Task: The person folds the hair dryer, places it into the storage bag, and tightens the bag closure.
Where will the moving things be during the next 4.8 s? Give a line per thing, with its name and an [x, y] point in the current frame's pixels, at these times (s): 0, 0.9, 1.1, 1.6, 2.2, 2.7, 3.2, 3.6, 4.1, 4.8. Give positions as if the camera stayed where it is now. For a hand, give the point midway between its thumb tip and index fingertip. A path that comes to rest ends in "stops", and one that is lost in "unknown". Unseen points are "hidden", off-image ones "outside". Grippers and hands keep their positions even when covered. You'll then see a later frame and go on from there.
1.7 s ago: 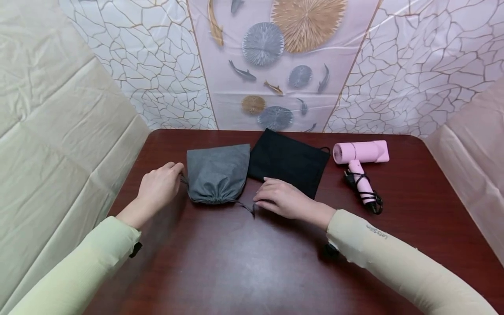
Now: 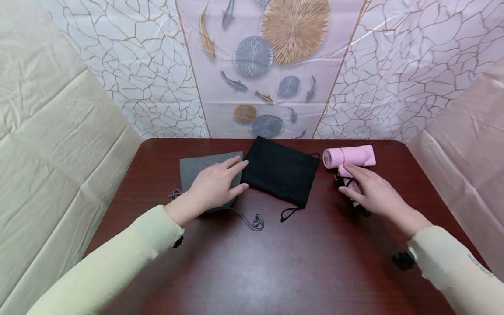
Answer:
pink folding hair dryer: [346, 164] [346, 164] [347, 165] [346, 165] [347, 167] [344, 168] [344, 168] [344, 169] [345, 171] [327, 178]
left hand: [252, 174] [270, 185] [273, 185] [274, 189] [276, 204] [277, 208] [277, 208] [275, 209] [275, 209] [269, 205]
right hand: [346, 179] [354, 177] [352, 176] [352, 182] [355, 184] [355, 185] [352, 182] [353, 184] [355, 185] [343, 196]

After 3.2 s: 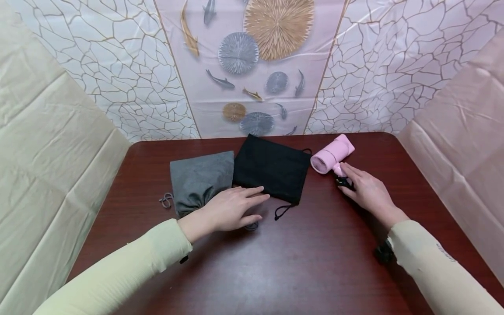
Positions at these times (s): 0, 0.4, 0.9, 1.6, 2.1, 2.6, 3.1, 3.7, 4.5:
pink folding hair dryer: [335, 163] [335, 164] [336, 166] [317, 175] [286, 207] [269, 225] [262, 230] [265, 233] [279, 245]
left hand: [270, 207] [268, 207] [268, 208] [262, 204] [250, 211] [245, 219] [246, 223] [260, 227] [273, 245]
right hand: [345, 176] [346, 178] [348, 179] [335, 191] [310, 220] [296, 236] [293, 237] [306, 232] [319, 224]

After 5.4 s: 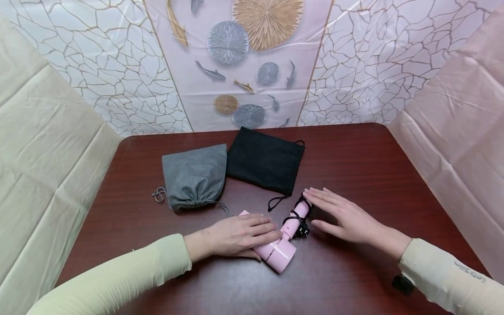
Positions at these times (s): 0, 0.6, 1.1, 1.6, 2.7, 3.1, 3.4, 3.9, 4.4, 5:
pink folding hair dryer: [277, 241] [278, 230] [277, 224] [275, 223] [273, 222] [273, 222] [274, 226] [272, 227] [269, 225] [265, 225]
left hand: [276, 246] [276, 237] [273, 230] [270, 228] [268, 230] [268, 231] [272, 231] [271, 232] [271, 232] [268, 227]
right hand: [314, 207] [310, 194] [301, 181] [294, 174] [285, 174] [283, 175] [276, 182] [271, 184] [266, 184] [265, 188]

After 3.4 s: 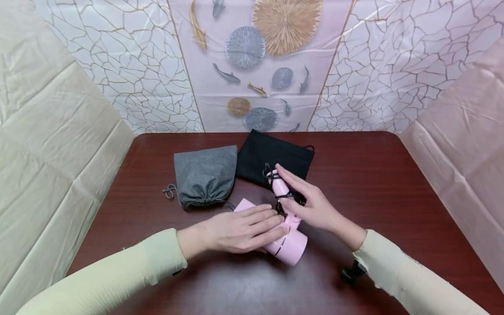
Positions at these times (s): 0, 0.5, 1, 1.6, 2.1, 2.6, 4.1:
pink folding hair dryer: [282, 227] [280, 228] [278, 227] [273, 227] [268, 226] stops
left hand: [281, 233] [279, 234] [279, 233] [276, 229] [271, 231] [271, 230] [252, 213]
right hand: [286, 185] [281, 187] [277, 186] [275, 190] [273, 190] [286, 180] [306, 174]

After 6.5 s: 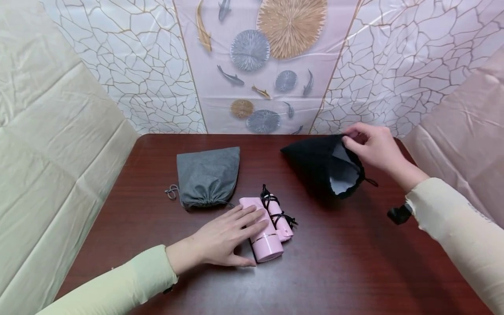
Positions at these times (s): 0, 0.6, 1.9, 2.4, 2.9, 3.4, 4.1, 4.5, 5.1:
pink folding hair dryer: [266, 227] [265, 227] [260, 217] [260, 214] [259, 213] [260, 211] [266, 208] [275, 210] [280, 204]
black drawstring bag: [326, 164] [301, 172] [299, 170] stops
left hand: [266, 242] [265, 239] [257, 228] [263, 224] [265, 226] [260, 221] [262, 215] [272, 217] [276, 208]
right hand: [347, 138] [305, 171] [297, 171] [294, 168] [295, 170] [296, 172] [295, 171] [296, 170] [296, 174]

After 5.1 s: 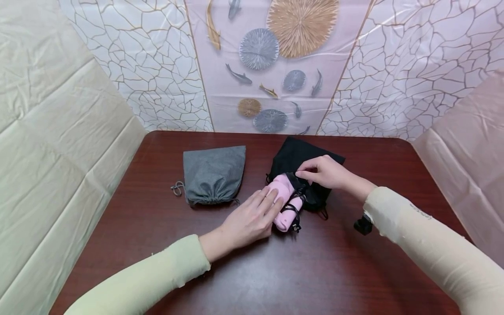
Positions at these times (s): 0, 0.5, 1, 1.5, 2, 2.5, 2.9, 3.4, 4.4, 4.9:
pink folding hair dryer: [284, 204] [286, 201] [283, 193] [280, 191] [281, 191] [280, 195] [274, 196] [273, 194] stops
black drawstring bag: [306, 169] [305, 171] [305, 171] [305, 172] [305, 176] [307, 179] [305, 180] [305, 180] [313, 176] [313, 177]
left hand: [281, 208] [283, 204] [281, 193] [279, 189] [282, 189] [281, 197] [271, 197] [268, 194] [279, 183] [277, 185]
right hand: [301, 175] [299, 176] [299, 179] [297, 182] [296, 182] [292, 187] [291, 187] stops

